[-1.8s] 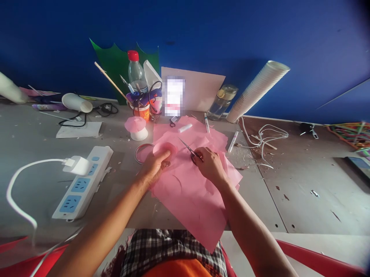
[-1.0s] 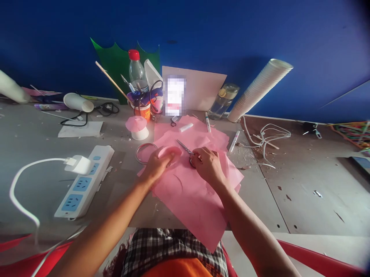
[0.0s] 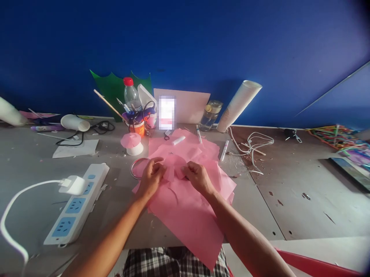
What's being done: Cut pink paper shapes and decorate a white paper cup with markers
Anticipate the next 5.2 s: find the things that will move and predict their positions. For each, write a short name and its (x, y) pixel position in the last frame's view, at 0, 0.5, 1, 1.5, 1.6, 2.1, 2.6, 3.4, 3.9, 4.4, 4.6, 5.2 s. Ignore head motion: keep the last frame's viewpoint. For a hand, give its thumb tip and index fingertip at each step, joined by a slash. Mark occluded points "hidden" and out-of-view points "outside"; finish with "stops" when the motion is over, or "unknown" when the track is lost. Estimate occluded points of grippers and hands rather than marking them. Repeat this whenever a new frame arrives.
pink paper circle: (173, 165) (173, 168) (174, 173) (173, 175) (174, 175) (171, 170) (174, 175) stops
white glue stick: (179, 140) (179, 140) (179, 140) (179, 140) (181, 141) (196, 150) (194, 162) (191, 166) (190, 167) (186, 172) (185, 172) (183, 173)
left hand: (167, 165)/(163, 160) (171, 169)/(161, 154) (169, 171)/(163, 155) (168, 174)/(176, 172) (168, 176)/(176, 176) (171, 174)/(175, 171) (171, 176)/(175, 171) (173, 176)/(174, 177) (170, 172)/(171, 166) (170, 174)/(174, 174) (171, 175)/(175, 175) (170, 176)/(177, 177)
right hand: (183, 167)/(193, 175) (190, 159)/(189, 164) (194, 157)/(192, 158) (184, 142)/(177, 139) (181, 142)/(174, 140) (196, 148)/(197, 156) (196, 161)/(195, 166) (192, 165)/(192, 167) (190, 167)/(191, 168) (185, 175)/(184, 173) (184, 176)/(182, 173) (182, 178)/(180, 177)

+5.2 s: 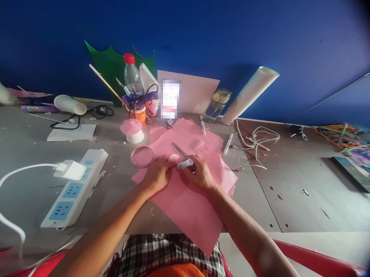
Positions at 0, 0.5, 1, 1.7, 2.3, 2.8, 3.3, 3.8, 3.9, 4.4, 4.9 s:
white glue stick: (185, 164) (184, 168) (189, 166) (189, 162) (185, 163) (193, 164) (184, 166) (188, 163) (184, 166) (189, 161) (190, 162)

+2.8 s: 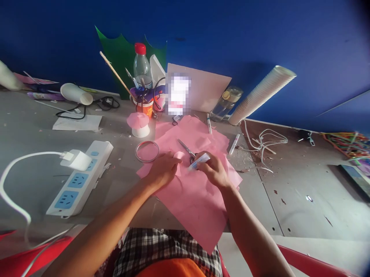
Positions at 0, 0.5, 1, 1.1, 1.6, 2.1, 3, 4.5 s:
white glue stick: (199, 162) (190, 164) (193, 160) (189, 163) (195, 159) (196, 159) hidden (212, 145)
right hand: (196, 163)/(194, 164) (189, 169)/(187, 170) (192, 163)/(191, 164) (188, 166)/(187, 168) (194, 160)/(194, 162) (193, 162)/(191, 164) unknown

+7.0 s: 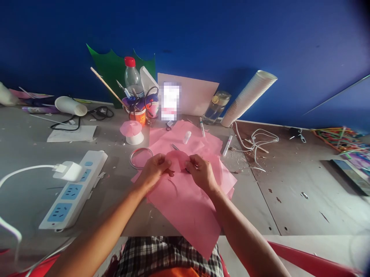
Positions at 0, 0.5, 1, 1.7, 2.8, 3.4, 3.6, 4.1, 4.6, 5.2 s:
left hand: (174, 161)/(170, 163) (175, 162)/(171, 164) (177, 164)/(175, 169) (176, 164)/(172, 175) (178, 167)/(173, 175) (177, 165)/(172, 176) (178, 167)/(171, 176) (180, 169)/(173, 174) (178, 166)/(175, 172) (176, 164)/(172, 171)
right hand: (187, 163)/(187, 164) (186, 161)/(186, 164) (186, 161)/(186, 163) (180, 165)/(181, 162) (181, 165)/(182, 173) (183, 162)/(185, 170) (181, 164)/(183, 171) (182, 166)/(182, 173) (183, 164)/(184, 172) (186, 160)/(186, 170)

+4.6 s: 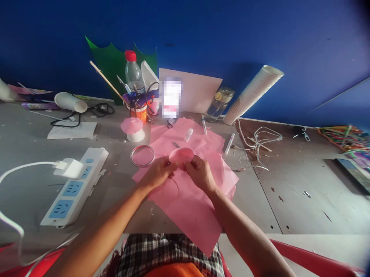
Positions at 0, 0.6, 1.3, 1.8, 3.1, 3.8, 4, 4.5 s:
pink paper circle: (181, 156) (179, 155) (182, 161) (181, 171) (178, 161) (183, 158) (184, 158) (187, 157)
left hand: (179, 164)/(176, 170) (178, 161)/(174, 169) (175, 162)/(176, 166) (167, 163)/(178, 160) (170, 153)/(168, 160) (176, 160)/(172, 163) (177, 161)/(173, 164) (174, 157)/(174, 163)
right hand: (185, 162)/(185, 169) (187, 158)/(188, 168) (187, 165)/(186, 155) (191, 158)/(184, 155) (188, 164)/(187, 150) (193, 158)/(193, 147) (196, 156)/(195, 147) (198, 154)/(197, 147)

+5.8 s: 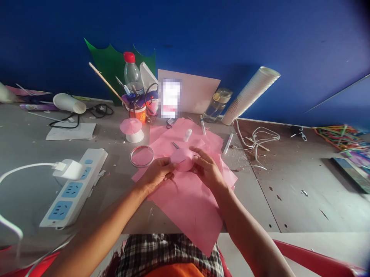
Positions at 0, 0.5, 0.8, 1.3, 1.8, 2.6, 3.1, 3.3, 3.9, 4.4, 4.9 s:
pink paper circle: (182, 158) (183, 159) (182, 159) (183, 159) (185, 160) (186, 160) (187, 160) (187, 160) (185, 161) (177, 152) (177, 152)
left hand: (180, 164)/(173, 170) (177, 162)/(176, 169) (178, 162)/(172, 168) (177, 159)/(173, 168) (179, 164)/(178, 157) (183, 169)/(181, 157) (181, 164)/(182, 158) (181, 164)/(181, 160) (178, 162)/(174, 167) (175, 161)/(169, 165) (175, 161)/(167, 166)
right hand: (194, 157)/(191, 149) (191, 159)/(189, 150) (194, 156)/(191, 148) (192, 157)/(193, 147) (195, 154)/(196, 146) (195, 154)/(195, 146) (195, 154)/(194, 146) (194, 156)/(194, 146) (194, 156)/(195, 146) (198, 159)/(205, 140) (193, 170)/(181, 160)

